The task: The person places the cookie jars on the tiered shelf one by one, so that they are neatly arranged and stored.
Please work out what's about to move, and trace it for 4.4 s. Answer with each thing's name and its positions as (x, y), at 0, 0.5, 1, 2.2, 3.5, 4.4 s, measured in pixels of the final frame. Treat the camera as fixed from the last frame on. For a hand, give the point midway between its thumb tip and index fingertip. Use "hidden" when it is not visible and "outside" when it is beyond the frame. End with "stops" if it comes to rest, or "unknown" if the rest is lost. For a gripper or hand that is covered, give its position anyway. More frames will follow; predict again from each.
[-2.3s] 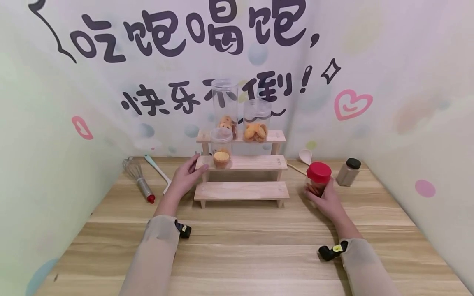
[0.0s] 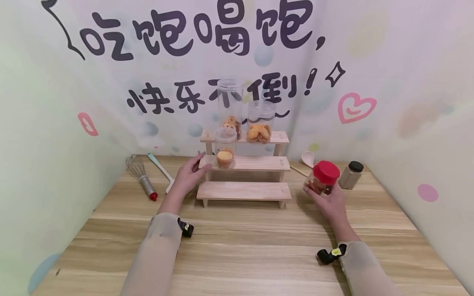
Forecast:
cookie jar with red lid: (324, 178) (322, 176) (306, 142) (268, 152) (263, 149) (261, 148)
right hand: (312, 181) (307, 177) (289, 148) (262, 159) (260, 159) (258, 158)

